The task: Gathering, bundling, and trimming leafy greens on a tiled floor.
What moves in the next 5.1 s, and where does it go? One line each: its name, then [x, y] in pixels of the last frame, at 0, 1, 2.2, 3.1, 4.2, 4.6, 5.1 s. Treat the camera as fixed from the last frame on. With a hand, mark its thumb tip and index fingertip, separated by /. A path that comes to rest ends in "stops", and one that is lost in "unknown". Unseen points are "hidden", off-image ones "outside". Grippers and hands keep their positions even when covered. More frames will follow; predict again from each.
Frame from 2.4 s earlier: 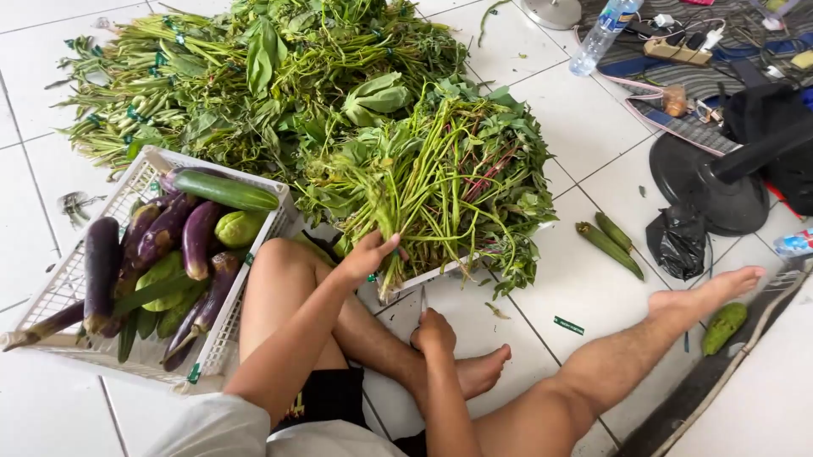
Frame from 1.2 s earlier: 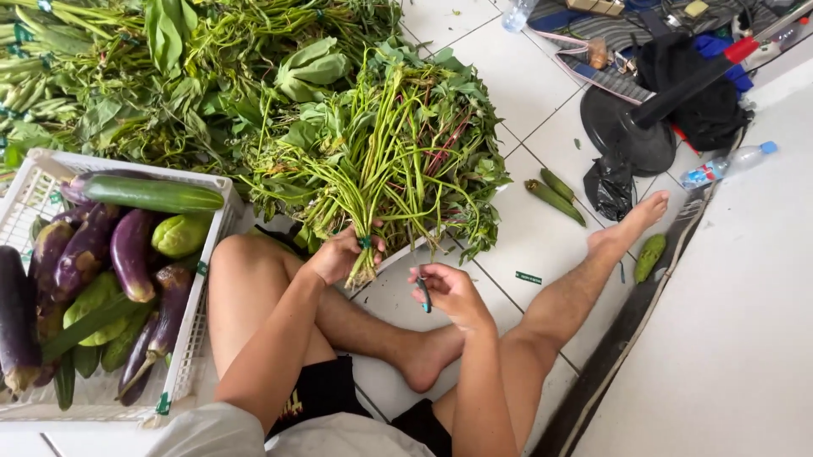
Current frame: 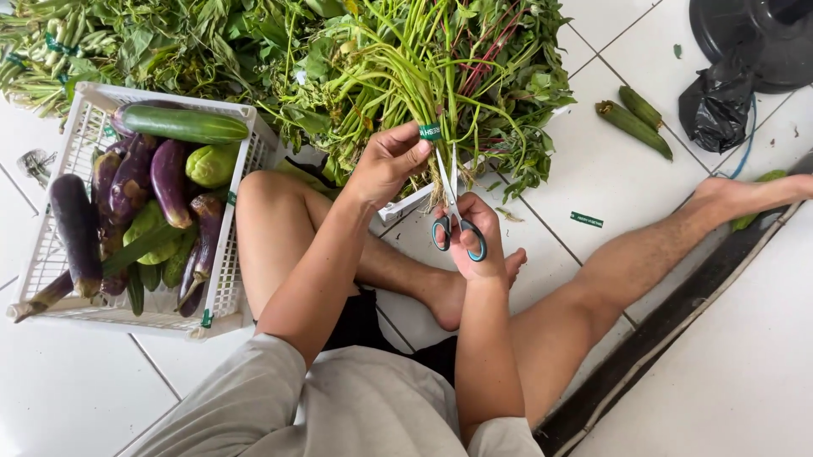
scissors with black and teal handles: [453, 216] [468, 220] [471, 223] [464, 225] [449, 255] [430, 231] [421, 227]
bunch of water spinach with roots: [419, 89] [436, 94] [438, 109] [430, 112] [387, 94] [401, 112] [406, 117]
green tape tie: [429, 131] [436, 140] [436, 161] [427, 159] [370, 125] [391, 142] hidden
left hand: [428, 147]/[435, 124] [441, 157]/[444, 131] [439, 182]/[441, 146] [432, 181]/[432, 140] [382, 131]/[384, 135] [405, 146]/[395, 166] [403, 144]/[399, 175]
right hand: [464, 236]/[457, 212] [475, 235]/[465, 218] [476, 241]/[470, 221] [476, 245]/[462, 223] [431, 268]/[452, 252] [431, 249]/[433, 241] [425, 231]/[428, 235]

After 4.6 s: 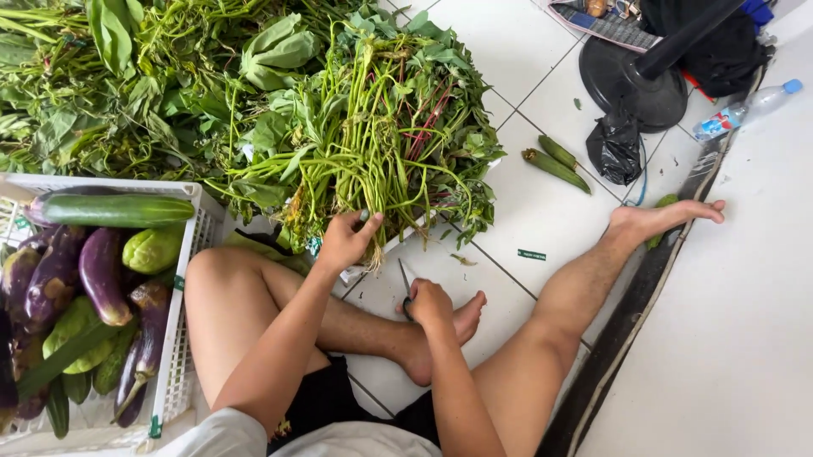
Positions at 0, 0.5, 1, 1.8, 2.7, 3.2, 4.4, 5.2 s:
bunch of water spinach with roots: [371, 188] [376, 192] [399, 212] [449, 135] [397, 159] [397, 159] hidden hidden
green tape tie: [363, 216] hidden hidden hidden [341, 251] hidden hidden hidden
left hand: [378, 218]/[370, 238] [376, 217]/[376, 247] [404, 249]/[405, 263] [288, 225]/[293, 206] [329, 251]/[342, 223] [310, 284]/[306, 263] [365, 259]/[332, 263] [347, 335]/[388, 317]
right hand: [411, 309]/[412, 300] [405, 294]/[407, 297] [392, 264]/[405, 253] [443, 167]/[451, 140] [362, 265]/[366, 240] [357, 275]/[359, 259] [368, 274]/[370, 267] [390, 250]/[395, 244]

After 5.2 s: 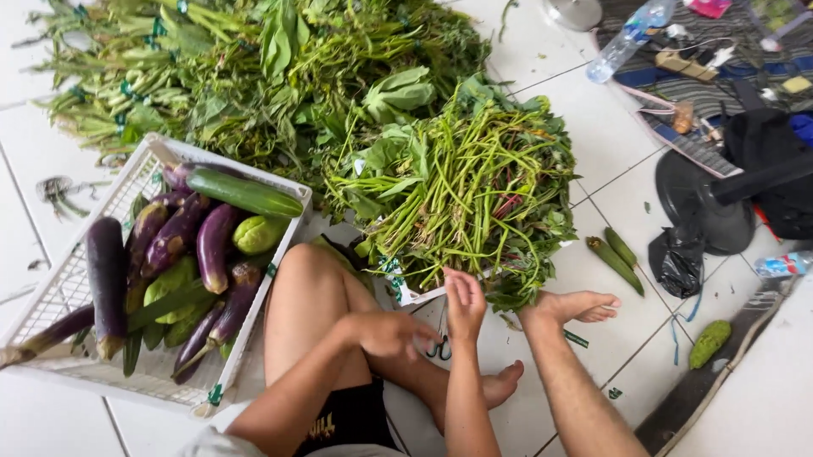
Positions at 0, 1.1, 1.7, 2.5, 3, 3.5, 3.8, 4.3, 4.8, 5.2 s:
scissors with black and teal handles: [440, 345] [440, 345] [440, 345] [440, 345] [426, 320] [457, 356] [492, 332] [503, 304] [495, 294] [469, 296]
bunch of thin green stems with roots: hidden [381, 59] outside [251, 289] [125, 317] [200, 298] [235, 286] [203, 285] [456, 196] [458, 206]
green tape tie: hidden [418, 51] [359, 117] [240, 250] [123, 279] [194, 272] [233, 266] [209, 273] [438, 185] [439, 213]
left hand: [396, 341]/[434, 336] [362, 205]/[394, 208] [363, 191]/[391, 192] [256, 362]/[269, 290] [141, 365]/[149, 282] [207, 353]/[232, 279] [239, 342]/[268, 273] [204, 333]/[235, 275] [446, 237]/[449, 196] [453, 247]/[442, 207]
right hand: [447, 277]/[451, 273] [385, 82]/[388, 81] outside [450, 302]/[465, 302] [420, 331]/[426, 320] [458, 361]/[462, 353] [481, 337]/[489, 312] [480, 303]/[498, 281] [477, 287]/[488, 266] [458, 297]/[464, 281]

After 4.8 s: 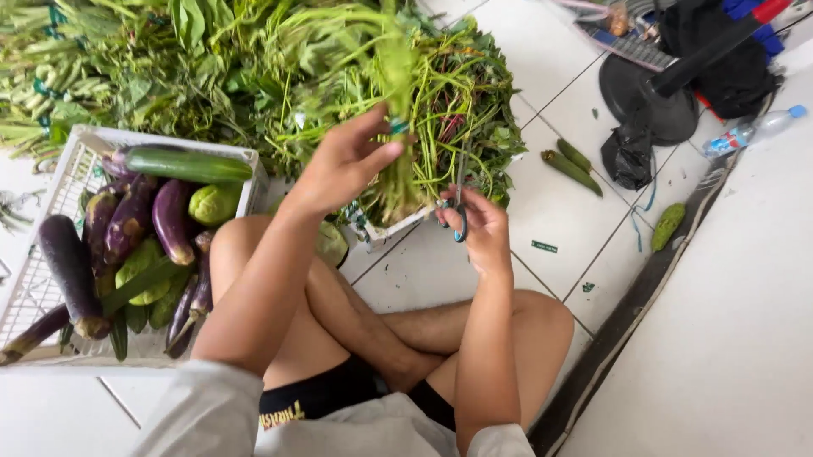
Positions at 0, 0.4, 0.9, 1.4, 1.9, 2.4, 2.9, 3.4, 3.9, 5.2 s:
scissors with black and teal handles: [459, 206] [435, 218] [430, 214] [432, 216] [429, 213] [460, 228] [446, 267] [431, 272] [420, 275] [420, 275]
bunch of thin green stems with roots: [396, 108] [415, 135] [409, 137] [414, 142] [417, 141] [405, 133] [416, 144] [414, 192] [415, 179] [409, 180]
green tape tie: [398, 127] [409, 161] [401, 165] [400, 174] [399, 177] [388, 170] [406, 192] [417, 224] hidden hidden
left hand: [394, 152]/[390, 111] [417, 179]/[400, 142] [414, 184]/[396, 147] [419, 187]/[400, 149] [420, 188]/[404, 153] [408, 172]/[390, 136] [418, 185]/[429, 157] [418, 233]/[431, 204] [422, 218]/[423, 198] [417, 216]/[414, 196]
right hand: [445, 210]/[454, 188] [430, 225]/[435, 211] [431, 226]/[431, 212] [433, 229]/[423, 211] [419, 227]/[423, 214] [444, 242]/[458, 230] [436, 276]/[445, 269] [420, 276]/[434, 264] [411, 344]/[413, 350] [396, 414]/[399, 389]

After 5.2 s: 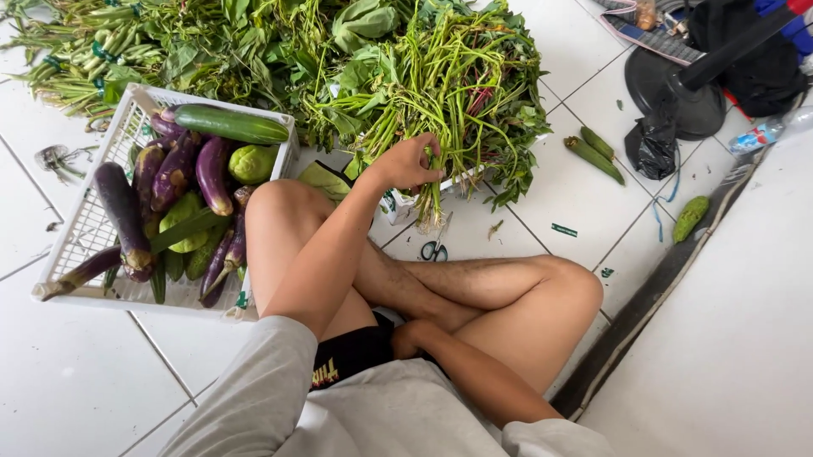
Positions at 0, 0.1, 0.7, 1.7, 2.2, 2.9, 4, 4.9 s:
bunch of thin green stems with roots: [432, 142] [431, 144] [437, 146] [548, 89] [446, 89] [446, 89] hidden hidden
left hand: [437, 177]/[435, 159] [438, 177]/[436, 159] [433, 164]/[433, 160] [345, 132]/[339, 118] [353, 183]/[345, 183] [343, 169]/[343, 173] [362, 178]/[365, 189] [389, 188]/[394, 192]
right hand: [405, 377]/[407, 357] [404, 376]/[406, 358] [403, 332]/[399, 335] [527, 106]/[520, 108] [443, 140]/[453, 134] [471, 191]/[471, 193] [315, 35]/[311, 29] [320, 7]/[319, 11]

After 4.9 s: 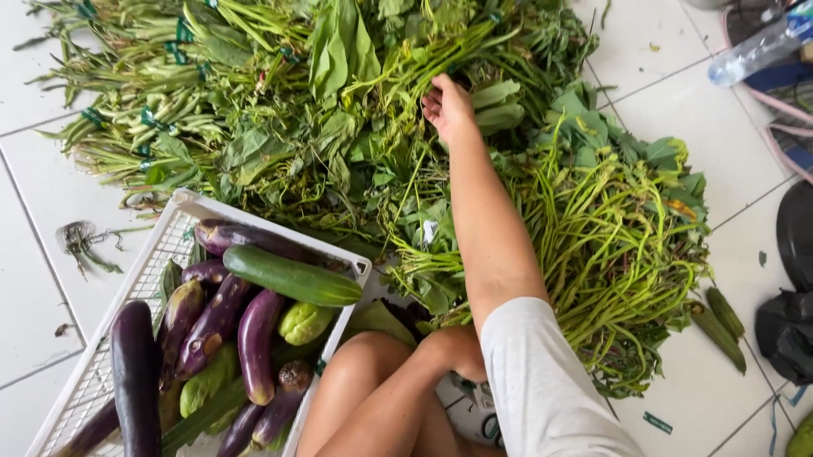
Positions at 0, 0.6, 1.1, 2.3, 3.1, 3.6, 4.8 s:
scissors with black and teal handles: [492, 425] [492, 425] [492, 425] [492, 425] [492, 425] [516, 430] [509, 410]
bundle of long green beans: hidden outside [569, 254] [693, 407] [528, 362] [532, 380] [510, 377]
tied bunch of yellowish leafy greens: [438, 57] [444, 34] [442, 322] [471, 169] [459, 218] stops
left hand: [488, 373]/[486, 360] [471, 349]/[482, 362] [510, 313]/[503, 256] [377, 215]/[398, 169] [525, 401]/[523, 357] [539, 399]/[535, 360] [516, 385]/[515, 363]
right hand: [436, 83]/[433, 85] outside [527, 310]/[544, 320] [654, 422]/[666, 430] [492, 387]/[504, 367] [498, 399]/[508, 372] [494, 400]/[499, 384]

